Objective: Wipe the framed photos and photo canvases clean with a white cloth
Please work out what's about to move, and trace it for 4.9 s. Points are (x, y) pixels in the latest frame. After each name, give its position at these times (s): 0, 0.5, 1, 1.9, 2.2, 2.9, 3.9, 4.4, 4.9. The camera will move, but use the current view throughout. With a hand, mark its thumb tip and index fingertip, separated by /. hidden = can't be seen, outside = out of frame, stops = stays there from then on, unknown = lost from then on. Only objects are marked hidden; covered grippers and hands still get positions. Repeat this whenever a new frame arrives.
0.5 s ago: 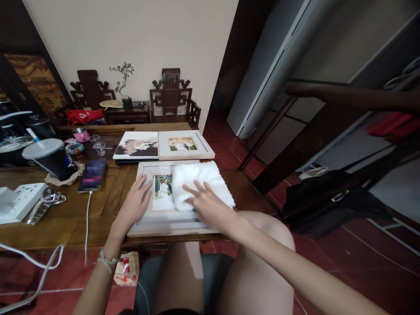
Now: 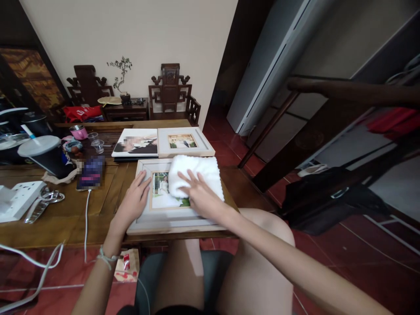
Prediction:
white cloth: (194, 179) (200, 199) (189, 167) (176, 166) (166, 179) (167, 212) (224, 213) (210, 167) (228, 209)
left hand: (150, 187)/(153, 179) (151, 188)/(153, 178) (150, 189)/(151, 178) (151, 186)/(149, 174) (145, 182)/(142, 167) (145, 182)/(149, 178) (150, 187)/(151, 179) stops
right hand: (196, 199)/(177, 190) (197, 221)/(183, 221) (183, 184)/(173, 179) (171, 184)/(159, 181) (159, 199)/(148, 195) (159, 246)/(148, 237) (218, 244)/(202, 243) (207, 181)/(194, 179) (231, 237)/(210, 234)

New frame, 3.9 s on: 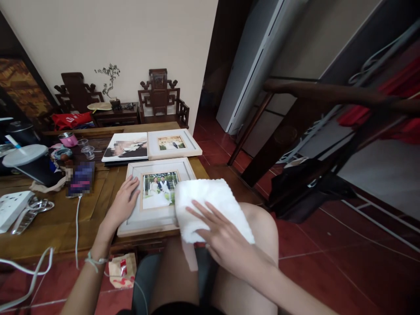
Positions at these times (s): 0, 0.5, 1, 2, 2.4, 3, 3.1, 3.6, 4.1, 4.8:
white cloth: (209, 208) (196, 166) (212, 203) (186, 160) (208, 189) (201, 178) (206, 189) (200, 179) (206, 197) (153, 161)
left hand: (140, 190)/(141, 182) (139, 190)/(141, 182) (141, 190)/(143, 183) (141, 190)/(143, 182) (141, 189)/(142, 182) (140, 188)/(142, 182) (141, 188)/(142, 182) (142, 188)/(144, 183) (142, 189)/(143, 180) (138, 185)/(133, 168)
right hand: (204, 237)/(190, 238) (194, 180)/(182, 179) (216, 229)/(197, 229) (185, 170)/(175, 173) (213, 207)/(197, 213) (202, 191)/(185, 190) (209, 204)/(192, 206) (202, 196)/(184, 194) (211, 218)/(189, 220) (146, 178)/(137, 175)

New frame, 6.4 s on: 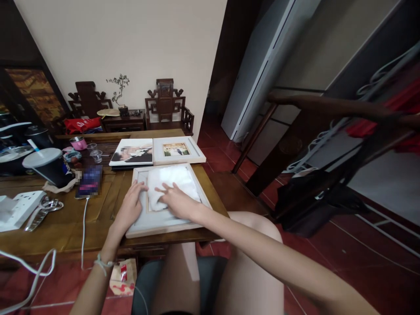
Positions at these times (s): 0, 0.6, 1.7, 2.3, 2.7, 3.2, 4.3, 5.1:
white cloth: (173, 186) (167, 169) (169, 165) (174, 219) (186, 156) (183, 213) (196, 170) (162, 163)
left hand: (136, 201)/(148, 190) (138, 195)/(143, 181) (138, 197)/(146, 185) stops
right hand: (172, 204)/(158, 204) (162, 186)/(153, 184) (170, 180)/(157, 179) (185, 238)/(165, 245) (184, 174)/(172, 172) (189, 235)/(169, 241) (198, 185)/(185, 186) (162, 177)/(152, 178)

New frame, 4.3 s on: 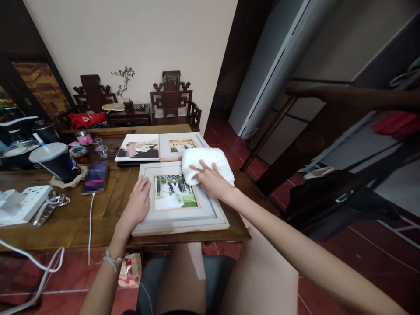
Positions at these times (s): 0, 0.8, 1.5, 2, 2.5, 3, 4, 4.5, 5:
white cloth: (206, 167) (170, 160) (223, 186) (211, 168) (231, 204) (194, 206) (201, 160) (237, 209) (217, 180)
right hand: (208, 183)/(194, 184) (170, 173)/(159, 174) (221, 204)/(210, 206) (212, 181)/(201, 185) (235, 229)/(220, 237) (187, 232)/(180, 231) (195, 170)/(187, 172) (239, 231)/(222, 236) (216, 199)/(200, 195)

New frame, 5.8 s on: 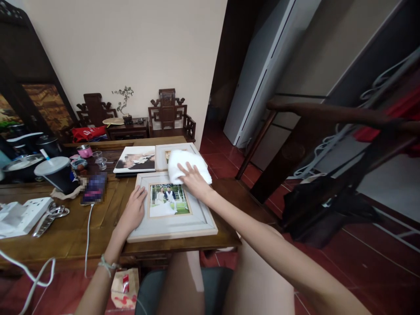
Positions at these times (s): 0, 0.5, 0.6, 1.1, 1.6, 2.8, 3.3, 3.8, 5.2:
white cloth: (188, 167) (196, 227) (192, 212) (189, 189) (187, 198) (161, 178) (192, 208) (163, 202) (217, 223)
left hand: (142, 200)/(148, 192) (143, 200)/(148, 191) (143, 200)/(149, 191) (143, 200)/(149, 192) (144, 200)/(149, 193) (143, 194)/(140, 181) (144, 194)/(147, 189) (139, 193)/(141, 185) (148, 200)/(149, 190)
right hand: (189, 183)/(177, 181) (199, 257)/(180, 252) (193, 237)/(175, 228) (186, 206)/(174, 202) (187, 219)/(170, 212) (152, 194)/(148, 191) (194, 230)/(181, 241) (157, 225)/(148, 221) (215, 257)/(200, 255)

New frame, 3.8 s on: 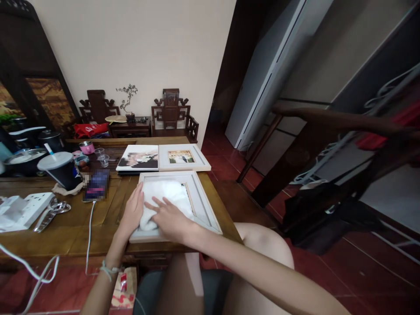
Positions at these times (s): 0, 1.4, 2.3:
white cloth: (165, 202) (220, 225) (193, 182)
left hand: (142, 192)/(144, 183) (150, 199)/(151, 190) (152, 202)/(153, 192)
right hand: (159, 225)/(150, 221) (219, 260)/(202, 257) (193, 201)/(177, 197)

